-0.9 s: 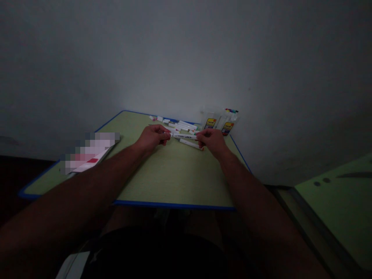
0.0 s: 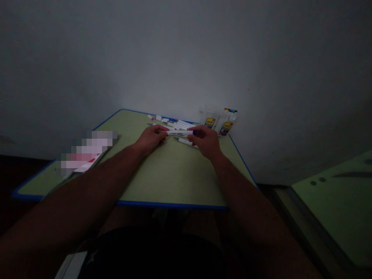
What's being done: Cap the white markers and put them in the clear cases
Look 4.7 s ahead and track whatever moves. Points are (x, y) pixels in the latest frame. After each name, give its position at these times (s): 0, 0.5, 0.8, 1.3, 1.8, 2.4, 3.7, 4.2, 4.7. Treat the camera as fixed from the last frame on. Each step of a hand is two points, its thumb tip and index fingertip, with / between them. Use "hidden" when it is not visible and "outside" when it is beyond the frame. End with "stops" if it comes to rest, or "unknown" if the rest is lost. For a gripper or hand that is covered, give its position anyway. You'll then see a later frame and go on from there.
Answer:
white marker with dark blue end: (181, 133) (184, 134) (182, 133) (172, 129) (171, 130) (181, 138) (250, 99) (243, 109) (237, 117)
left hand: (169, 134)/(168, 132) (177, 134)/(174, 131) (177, 136)/(175, 130) (175, 135)/(174, 132) (175, 134)/(173, 132) (177, 144)/(178, 140) (170, 144)/(170, 140) stops
right hand: (186, 136)/(187, 131) (193, 140)/(192, 137) (191, 141)/(190, 138) (185, 141)/(186, 141) (190, 136)/(190, 139) (189, 136)/(189, 134) (274, 86)/(275, 85) unknown

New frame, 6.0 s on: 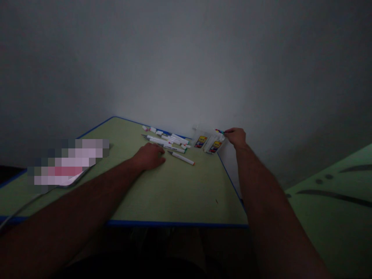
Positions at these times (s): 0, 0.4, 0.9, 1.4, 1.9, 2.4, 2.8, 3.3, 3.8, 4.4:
white marker with orange end: (182, 158) (182, 158) (182, 158) (182, 158) (182, 158) (182, 158) (182, 158) (180, 158) (189, 150) (191, 150)
left hand: (164, 159)/(165, 154) (164, 159)/(165, 155) (164, 159)/(164, 155) (164, 158)/(163, 154) (163, 157)/(160, 155) (161, 155)/(158, 156) (160, 153)/(158, 154) stops
right hand: (224, 134)/(224, 133) (225, 133)/(225, 131) (216, 128)/(214, 133) (199, 149)/(196, 147) (194, 152)/(191, 150) (196, 150)/(193, 150) (190, 154)/(188, 152) (185, 161)/(182, 156) (187, 151)/(185, 147) (190, 150)/(188, 147)

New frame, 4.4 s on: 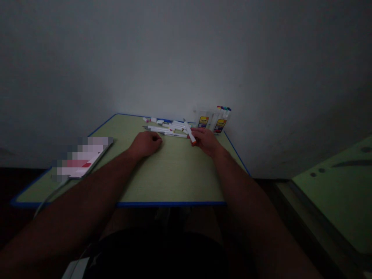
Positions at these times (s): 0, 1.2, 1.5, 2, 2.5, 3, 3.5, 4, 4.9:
white marker with orange end: (189, 133) (196, 128) (199, 127) (199, 127) (201, 125) (201, 124) (201, 124) (200, 124) (190, 134)
white cap with orange end: hidden hidden hidden hidden hidden hidden hidden (177, 128) (165, 136)
left hand: (160, 140)/(160, 142) (160, 141)/(161, 143) (163, 140)/(164, 142) (171, 138)/(172, 137) (189, 131)/(188, 128) (191, 131)/(188, 130) (190, 133)/(187, 131) (179, 128)/(177, 130) (165, 133)/(166, 132)
right hand: (190, 133)/(188, 130) (195, 134)/(194, 130) (197, 130)/(197, 129) (197, 130)/(197, 129) (199, 128)/(198, 127) (199, 128)/(199, 127) (199, 128)/(199, 127) (198, 129)/(198, 128) (187, 131)/(188, 129)

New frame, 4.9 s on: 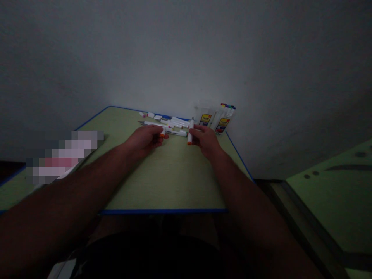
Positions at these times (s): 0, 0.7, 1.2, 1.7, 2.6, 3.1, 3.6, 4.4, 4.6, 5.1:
white marker with orange end: (191, 133) (190, 134) (190, 135) (190, 135) (190, 133) (190, 133) (190, 133) (188, 131) (187, 131) (181, 132)
right hand: (187, 129)/(189, 127) (186, 130)/(188, 130) (185, 130)/(188, 133) (185, 131)/(188, 131) (185, 129)/(190, 130) (185, 129)/(190, 130) (184, 129)/(190, 130) (184, 130)/(187, 133) (186, 130)/(188, 133) (185, 134)/(187, 137)

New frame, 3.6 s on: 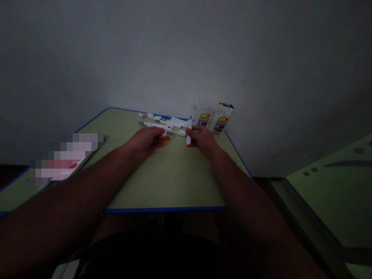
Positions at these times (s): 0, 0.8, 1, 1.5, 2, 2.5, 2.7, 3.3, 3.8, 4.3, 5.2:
white marker with orange end: (189, 133) (187, 131) (186, 130) (180, 132) (178, 136) (178, 136) (178, 136) (178, 137) (179, 132) stops
left hand: (165, 132)/(166, 130) (165, 131)/(166, 130) (163, 129)/(164, 128) (160, 127)/(159, 128) (164, 131)/(164, 132) (166, 132)/(165, 134) (166, 132)/(164, 135) (168, 133)/(166, 136) (167, 132)/(165, 132) (170, 132)/(169, 127) (167, 139)/(165, 135)
right hand: (183, 129)/(189, 130) (183, 130)/(186, 133) (185, 130)/(187, 133) (184, 134)/(187, 137) (182, 137)/(184, 139) (181, 138)/(184, 140) (182, 138)/(184, 140) (182, 137)/(184, 142) (188, 130)/(190, 127) (190, 132)/(192, 131) (185, 130)/(189, 126)

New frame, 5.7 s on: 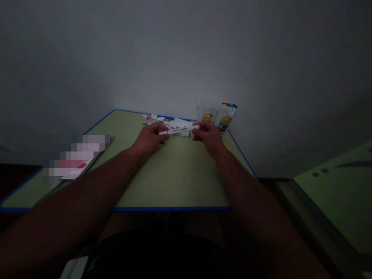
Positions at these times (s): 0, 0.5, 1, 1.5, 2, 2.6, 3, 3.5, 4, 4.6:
white marker with orange end: (180, 130) (178, 134) (178, 134) (180, 132) (181, 132) (178, 133) (177, 132) (171, 130) (170, 129) (177, 137)
left hand: (171, 137)/(168, 133) (174, 139)/(172, 134) (172, 137)/(169, 135) (173, 137)/(170, 134) (173, 135)/(172, 130) (167, 140)/(167, 135) (167, 134)/(165, 128) (170, 126)/(166, 127) (174, 132)/(171, 128) (177, 141)/(178, 137)
right hand: (190, 129)/(193, 126) (188, 136)/(190, 133) (187, 138)/(188, 135) (187, 135)/(190, 132) (192, 136)/(193, 133) (187, 135)/(189, 130) (188, 135)/(191, 133) (183, 139)/(185, 141) (184, 137)/(186, 138) (184, 136)/(187, 134)

